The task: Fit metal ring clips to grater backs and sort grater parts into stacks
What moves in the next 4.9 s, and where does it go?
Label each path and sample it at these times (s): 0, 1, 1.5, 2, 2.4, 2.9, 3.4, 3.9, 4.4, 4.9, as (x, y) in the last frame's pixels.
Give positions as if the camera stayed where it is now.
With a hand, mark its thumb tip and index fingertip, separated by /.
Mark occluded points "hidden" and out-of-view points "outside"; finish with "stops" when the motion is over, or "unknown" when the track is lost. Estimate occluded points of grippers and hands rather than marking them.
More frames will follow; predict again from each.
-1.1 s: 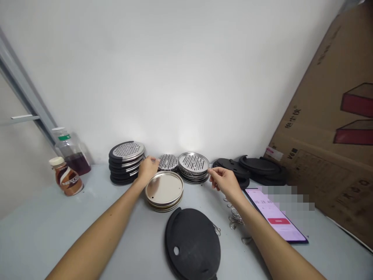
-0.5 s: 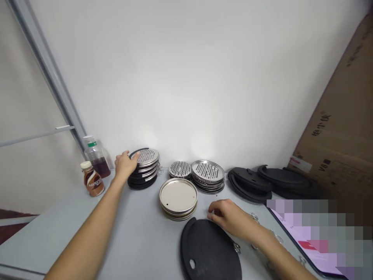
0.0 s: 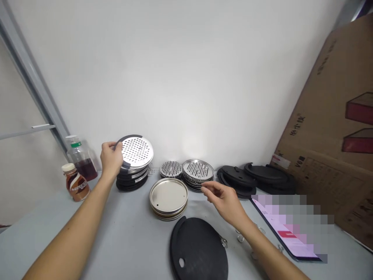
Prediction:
black plastic holder: (124, 156) (177, 193) (203, 251) (212, 250) stops
perforated metal lid: (136, 151) (229, 170) (244, 176) (228, 193) (226, 197) (223, 201) (205, 190) (224, 175) (200, 167) (203, 168)
red printed metal base plate: hidden hidden (237, 179) (222, 193) (211, 201) (205, 202) (170, 176) (153, 183) (162, 195) (161, 197)
pale lilac perforated disc: hidden hidden hidden hidden hidden hidden (176, 189) (162, 195) (178, 200) (179, 199)
left hand: (122, 144)/(117, 143) (166, 179)/(163, 164) (186, 219)/(200, 203) (226, 230)/(214, 180) (217, 231)/(209, 187) (207, 217)/(205, 186) (159, 166)/(176, 165) (158, 180)/(156, 168) (156, 184)/(160, 181) (166, 180)/(164, 174)
right hand: (203, 188)/(201, 186) (237, 166)/(234, 166) (226, 175)/(221, 172) (223, 179)/(200, 180) (224, 184)/(198, 186) (222, 182)/(204, 179) (224, 172)/(198, 172) (241, 164)/(225, 161) (203, 162)/(211, 155) (198, 189)/(199, 182)

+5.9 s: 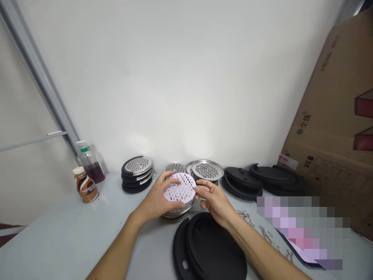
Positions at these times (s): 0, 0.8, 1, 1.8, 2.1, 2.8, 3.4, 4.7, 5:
pale lilac perforated disc: (180, 189) (175, 169) stops
black plastic holder: (127, 169) (127, 169) (125, 169) (148, 165) (178, 187) (165, 174) (224, 235) (234, 235) (234, 235)
perforated metal lid: (139, 164) (139, 164) (139, 164) (164, 160) (197, 187) (226, 162) (214, 175) (222, 206) (219, 206)
left hand: (183, 205)/(181, 185) (178, 175)/(174, 163) (153, 165)/(149, 157) (147, 163)/(142, 158) (187, 188)/(180, 171) (155, 169)/(150, 160) (205, 223)/(205, 201) (217, 229)/(209, 184) (212, 222)/(206, 184)
right hand: (195, 188)/(197, 183) (201, 183)/(202, 179) (202, 184)/(202, 182) (208, 178)/(208, 169) (203, 188)/(203, 179) (234, 167)/(235, 166) (224, 170)/(221, 162) (222, 200)/(195, 186) (219, 199)/(200, 181)

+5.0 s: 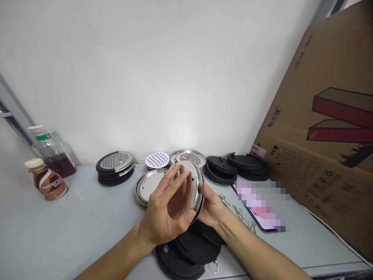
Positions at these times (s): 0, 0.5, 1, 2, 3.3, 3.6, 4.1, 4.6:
perforated metal lid: (200, 193) (189, 177) (209, 161) (205, 163) (189, 154) (188, 157) (189, 158) (195, 156)
gold-tinted metal base plate: (185, 191) (147, 168) (158, 184) (154, 189) stops
grey perforated disc: hidden (184, 176) (203, 159) (199, 161) (154, 153) (156, 158) stops
black plastic holder: (101, 166) (101, 166) (101, 166) (101, 166) (101, 166) (101, 166) (104, 166) (94, 155)
perforated metal lid: (117, 160) (117, 160) (117, 160) (117, 160) (117, 160) (117, 160) (118, 161) (109, 149)
left hand: (193, 208)/(189, 172) (130, 154)/(144, 152) (145, 175)/(149, 167) (160, 202)/(177, 191) (145, 145)/(146, 150) (148, 152)/(147, 151) (111, 157)/(103, 157) (94, 148)/(89, 144)
right hand: (200, 186)/(183, 169) (209, 159)/(187, 159) (222, 156)/(215, 149) (218, 154)/(208, 150) (202, 151)/(202, 148) (199, 160)/(203, 152) (203, 161)/(205, 154) (203, 161)/(203, 155)

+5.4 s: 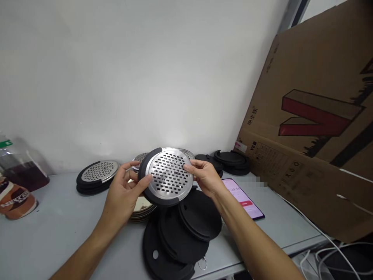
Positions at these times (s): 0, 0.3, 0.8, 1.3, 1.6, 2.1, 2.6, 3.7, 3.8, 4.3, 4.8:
black plastic holder: (148, 180) (148, 170) (201, 208) (195, 219) stops
perforated metal lid: (170, 173) (175, 164) (212, 150) (193, 176) (191, 179) (188, 185) (186, 186) (180, 190) (172, 188) (181, 169) (197, 157)
silver metal base plate: hidden hidden hidden (186, 179) (183, 177) (173, 189) (174, 189) (164, 190) (155, 179) (131, 165) (141, 191)
silver perforated disc: hidden hidden hidden hidden hidden hidden hidden hidden (172, 186) (180, 170) (196, 158)
left hand: (153, 175)/(142, 163) (146, 172)/(134, 156) (187, 187)/(189, 180) (189, 201)/(178, 160) (183, 203)/(187, 172) (186, 205)/(177, 169) (179, 201)/(176, 171) (169, 197)/(170, 169) (160, 188)/(162, 164) (124, 162)/(123, 154) (135, 184)/(133, 172)
right hand: (184, 167)/(183, 165) (196, 157)/(195, 156) (215, 145)/(211, 149) (185, 164)/(179, 160) (202, 163)/(173, 165) (191, 165)/(171, 159) (185, 187)/(175, 155) (180, 191)/(177, 155) (180, 189)/(177, 155) (203, 153)/(182, 154) (212, 151)/(201, 149)

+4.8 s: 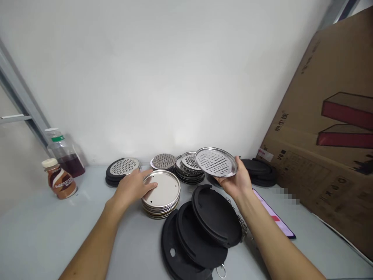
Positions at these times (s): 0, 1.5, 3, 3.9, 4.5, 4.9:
perforated metal lid: (216, 162) (197, 159) (196, 155) stops
silver perforated disc: (215, 163) (163, 159) stops
black plastic holder: (111, 173) (111, 173) hidden hidden (236, 227) (236, 227)
perforated metal lid: (125, 166) (125, 166) (220, 150) (241, 180) (224, 182) (222, 185)
grey metal base plate: hidden hidden hidden (225, 181) (203, 185) (202, 186)
left hand: (155, 182)/(154, 171) (144, 154)/(142, 154) unknown
right hand: (233, 156)/(221, 154) (203, 168)/(206, 157) (232, 154)/(232, 150) (223, 166)/(207, 165) (230, 172)/(199, 173) (226, 183)/(197, 178)

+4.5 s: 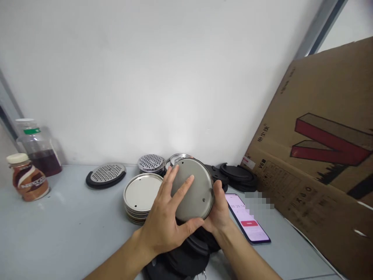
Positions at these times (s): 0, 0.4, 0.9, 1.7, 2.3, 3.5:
perforated metal lid: (211, 187) (210, 189) (188, 181) (196, 173) (195, 174) (184, 162)
grey metal base plate: (191, 190) (189, 191) (154, 163) (156, 186) (143, 190) (143, 190)
red patterned perforated disc: hidden hidden (186, 181) (192, 175) (185, 169) (151, 160)
left hand: (199, 218)/(193, 177) (193, 215)/(190, 177) (142, 152)/(152, 149) (173, 174)/(171, 159) (187, 178)/(190, 168) (149, 156)/(149, 158)
right hand: (217, 177)/(187, 177) (213, 189)/(185, 182) (213, 165)/(191, 165) (211, 163)/(201, 161) (210, 162)/(199, 161) (191, 158)/(192, 158)

